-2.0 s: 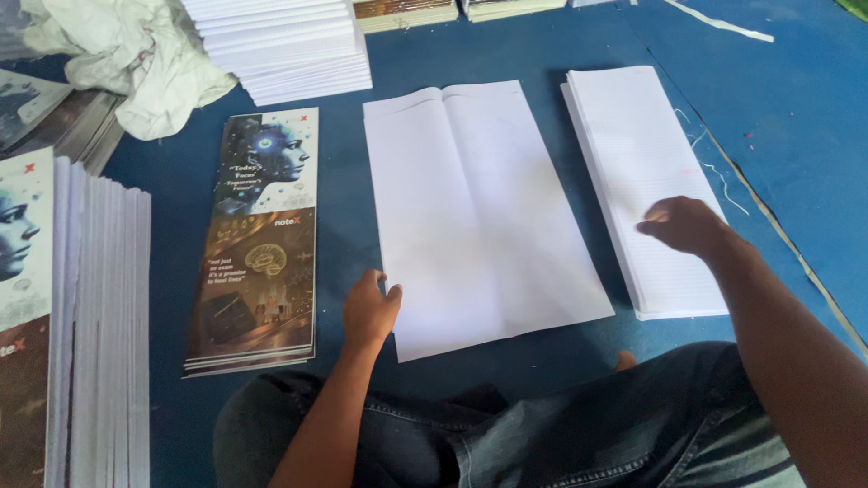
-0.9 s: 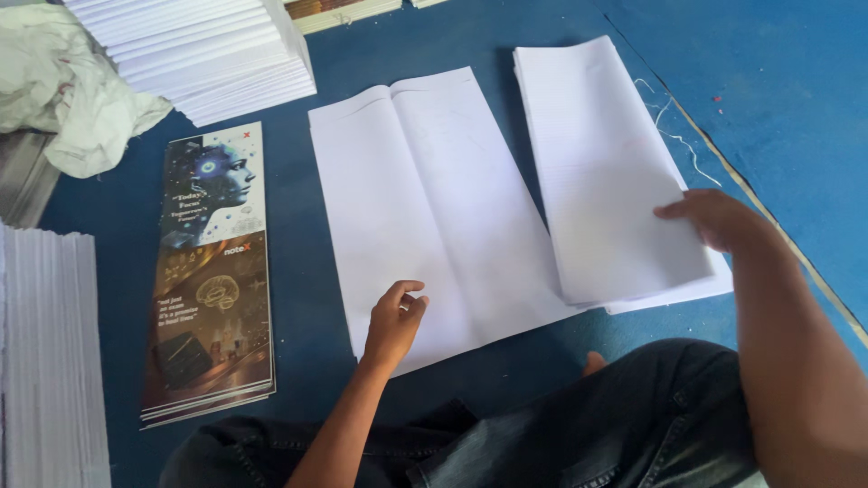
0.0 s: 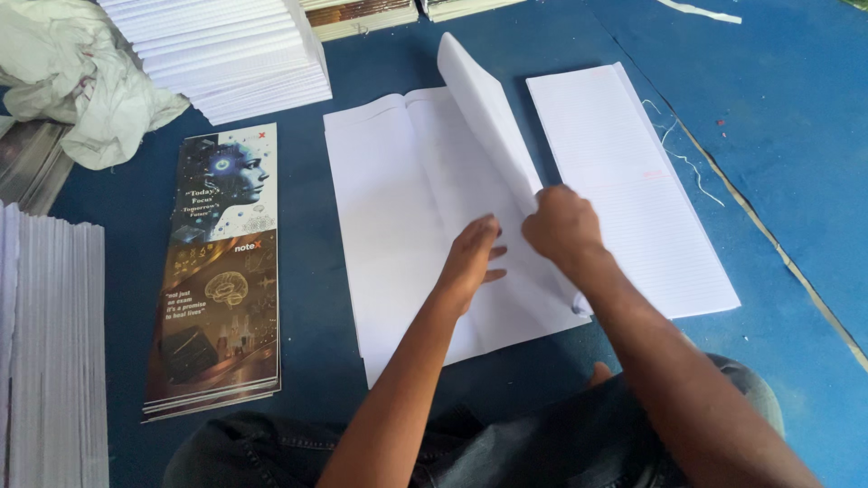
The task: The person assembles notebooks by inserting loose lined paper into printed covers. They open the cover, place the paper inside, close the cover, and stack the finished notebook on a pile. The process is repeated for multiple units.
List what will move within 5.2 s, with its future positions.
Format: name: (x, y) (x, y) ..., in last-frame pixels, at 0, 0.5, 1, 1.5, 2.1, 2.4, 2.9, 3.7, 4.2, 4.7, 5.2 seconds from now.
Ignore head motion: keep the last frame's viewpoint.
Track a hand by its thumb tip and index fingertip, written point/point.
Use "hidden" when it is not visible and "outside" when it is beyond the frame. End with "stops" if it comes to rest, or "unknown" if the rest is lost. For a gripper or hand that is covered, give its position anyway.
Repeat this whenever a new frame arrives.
folded bundle of lined paper: (510, 165) (486, 201) (484, 213) (480, 218) (475, 217) (473, 217) (472, 220) (478, 211) (458, 206) (389, 221) (396, 243)
left hand: (492, 222)/(493, 218) (473, 240)/(470, 240) (442, 251)/(449, 247) (446, 251)/(450, 257) (439, 247)/(447, 249) (433, 250)/(442, 253) (443, 258)/(446, 261) (439, 252)/(446, 255) (448, 220)/(460, 224) (381, 221)/(379, 211) (359, 256)/(365, 251)
right hand: (539, 217)/(540, 211) (482, 265)/(491, 245) (509, 228)/(535, 243) (528, 224)/(532, 234) (517, 225)/(534, 240) (512, 215)/(523, 223) (506, 223)/(513, 221) (498, 204)/(502, 191) (464, 218)/(465, 205) (394, 257)/(398, 234) (441, 245)/(451, 247)

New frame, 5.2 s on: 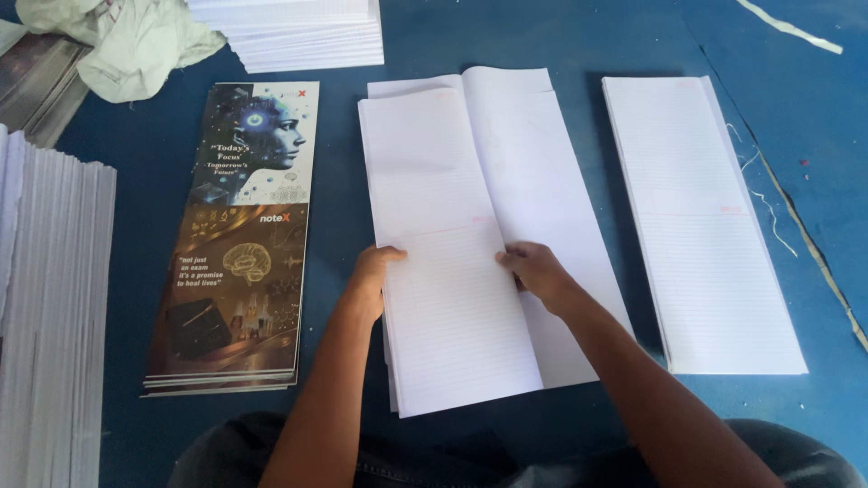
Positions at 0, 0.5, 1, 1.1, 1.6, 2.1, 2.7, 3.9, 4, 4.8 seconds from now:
folded bundle of lined paper: (445, 241) (441, 243) (447, 240) (451, 240) (464, 245) (459, 248) (493, 228) (573, 230) (575, 230) (568, 225)
white folded index sheet: (522, 217) (522, 217) (522, 217) (522, 217) (522, 217) (522, 217) (522, 217) (462, 237) (462, 237) (450, 236)
left hand: (403, 249)/(407, 243) (403, 247)/(402, 248) (407, 243)/(405, 241) (410, 239)/(409, 237) (425, 249)/(423, 251) (427, 250)/(426, 249) (489, 272)/(496, 223) (401, 273)/(393, 268) (401, 271)/(392, 268) (392, 237)/(390, 247)
right hand: (496, 251)/(502, 253) (486, 247)/(499, 264) (484, 232)/(487, 232) (484, 237)/(490, 230) (495, 244)/(507, 235) (463, 248)/(489, 234) (475, 214)/(497, 219) (573, 202)/(587, 178) (577, 199)/(592, 176) (581, 197)/(588, 182)

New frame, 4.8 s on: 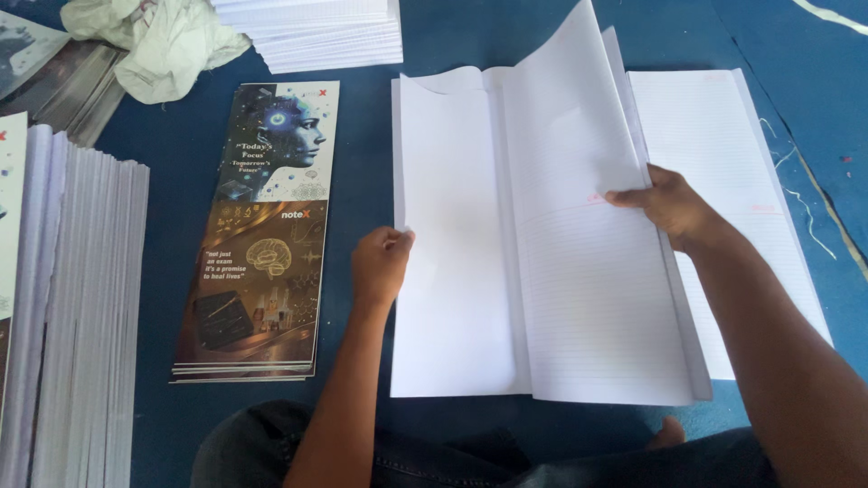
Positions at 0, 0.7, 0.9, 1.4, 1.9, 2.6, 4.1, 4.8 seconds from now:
white folded index sheet: (468, 233) (496, 239) (514, 240) (572, 234) (562, 217) (558, 212) (532, 221) (510, 232)
left hand: (411, 233)/(408, 243) (476, 217)/(486, 217) (535, 251)/(529, 249) (529, 244)/(532, 228) (493, 206)/(492, 187) (488, 198)/(481, 175) (489, 210)/(490, 217) (477, 217)/(469, 222)
right hand: (604, 195)/(611, 179) (589, 210)/(599, 196) (593, 212)/(597, 199) (599, 218)/(600, 203) (608, 194)/(598, 183) (603, 199)/(597, 182) (580, 188)/(567, 189) (532, 241)/(538, 244)

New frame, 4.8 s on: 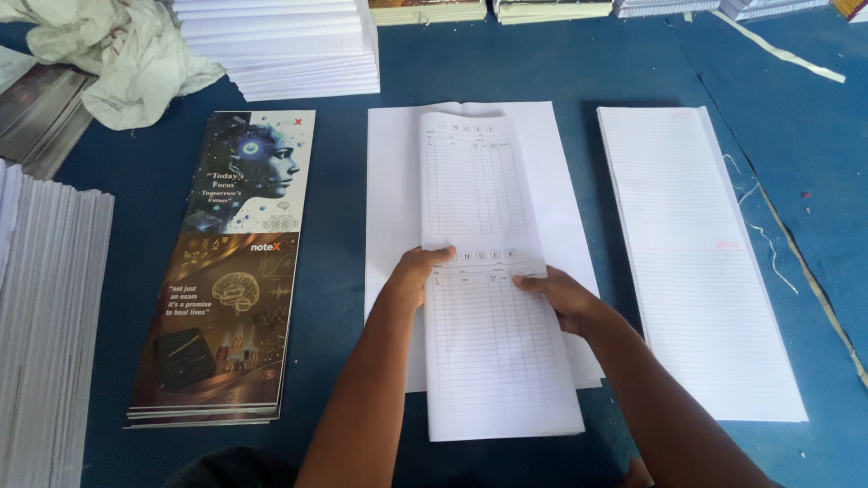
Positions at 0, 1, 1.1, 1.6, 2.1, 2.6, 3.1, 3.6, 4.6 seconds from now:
white folded index sheet: (488, 263) (496, 270) (498, 272) (494, 271) (493, 270) (492, 270) (490, 272) (496, 272) (528, 249)
printed noteX notebook cover: (239, 245) (239, 245) (239, 245) (239, 245) (247, 245) (243, 245) (223, 251) (285, 261) (420, 252)
left hand: (454, 248)/(448, 252) (381, 279)/(377, 279) (345, 288)/(339, 291) (310, 306)/(250, 281) (307, 297)/(282, 275) (315, 313)/(289, 274) (302, 304)/(262, 262) (358, 327)/(321, 277) (471, 322)/(469, 270)
right hand: (509, 275)/(516, 276) (524, 289)/(529, 275) (525, 290)/(532, 276) (520, 293)/(529, 281) (521, 293)/(529, 282) (520, 293)/(528, 281) (515, 297)/(528, 278) (523, 289)/(530, 270) (553, 265)/(559, 243)

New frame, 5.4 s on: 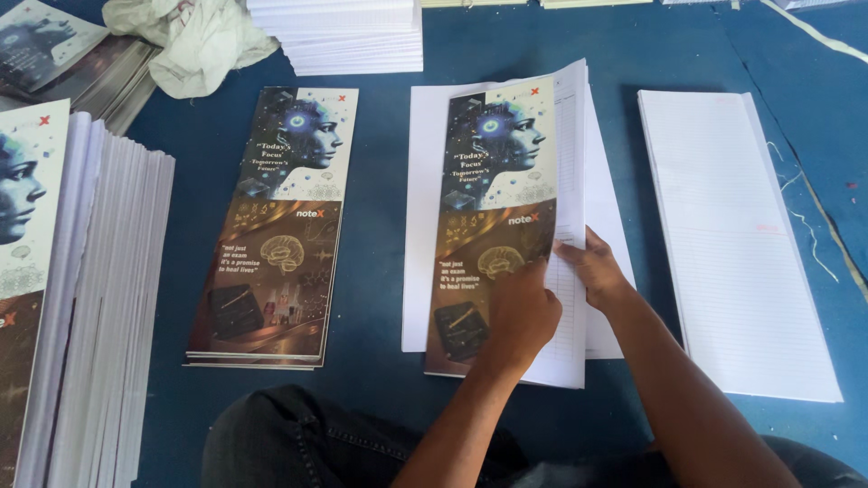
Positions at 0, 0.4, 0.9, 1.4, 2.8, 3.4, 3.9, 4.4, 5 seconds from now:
printed noteX notebook cover: (496, 218) (508, 221) (507, 210) (510, 209) (521, 200) (523, 197) (522, 199) (515, 214) (511, 218)
left hand: (545, 290)/(547, 266) (495, 265)/(491, 244) (446, 236)/(436, 212) (448, 235)/(441, 209) (456, 235)/(448, 209) (469, 225)/(452, 199) (470, 232)/(451, 203) (466, 241)/(451, 209) (463, 241)/(449, 212)
right hand: (554, 245)/(554, 227) (557, 243)/(556, 225) (557, 234)/(553, 217) (564, 232)/(554, 214) (560, 243)/(557, 229) (566, 246)/(561, 233) (559, 246)/(555, 230) (552, 245)/(546, 229) (576, 221)/(561, 226)

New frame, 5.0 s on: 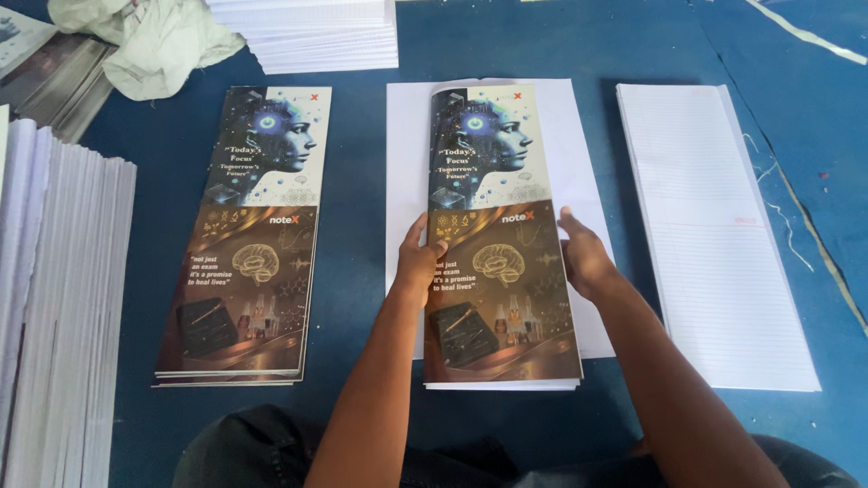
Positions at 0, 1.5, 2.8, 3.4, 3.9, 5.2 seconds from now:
printed noteX notebook cover: (494, 218) (244, 191) outside outside outside outside
left hand: (446, 243)/(431, 213) (167, 208)/(180, 198) outside outside outside outside
right hand: (559, 219)/(544, 225) (305, 239)/(313, 224) outside outside outside/(41, 357) (60, 280)/(119, 266)

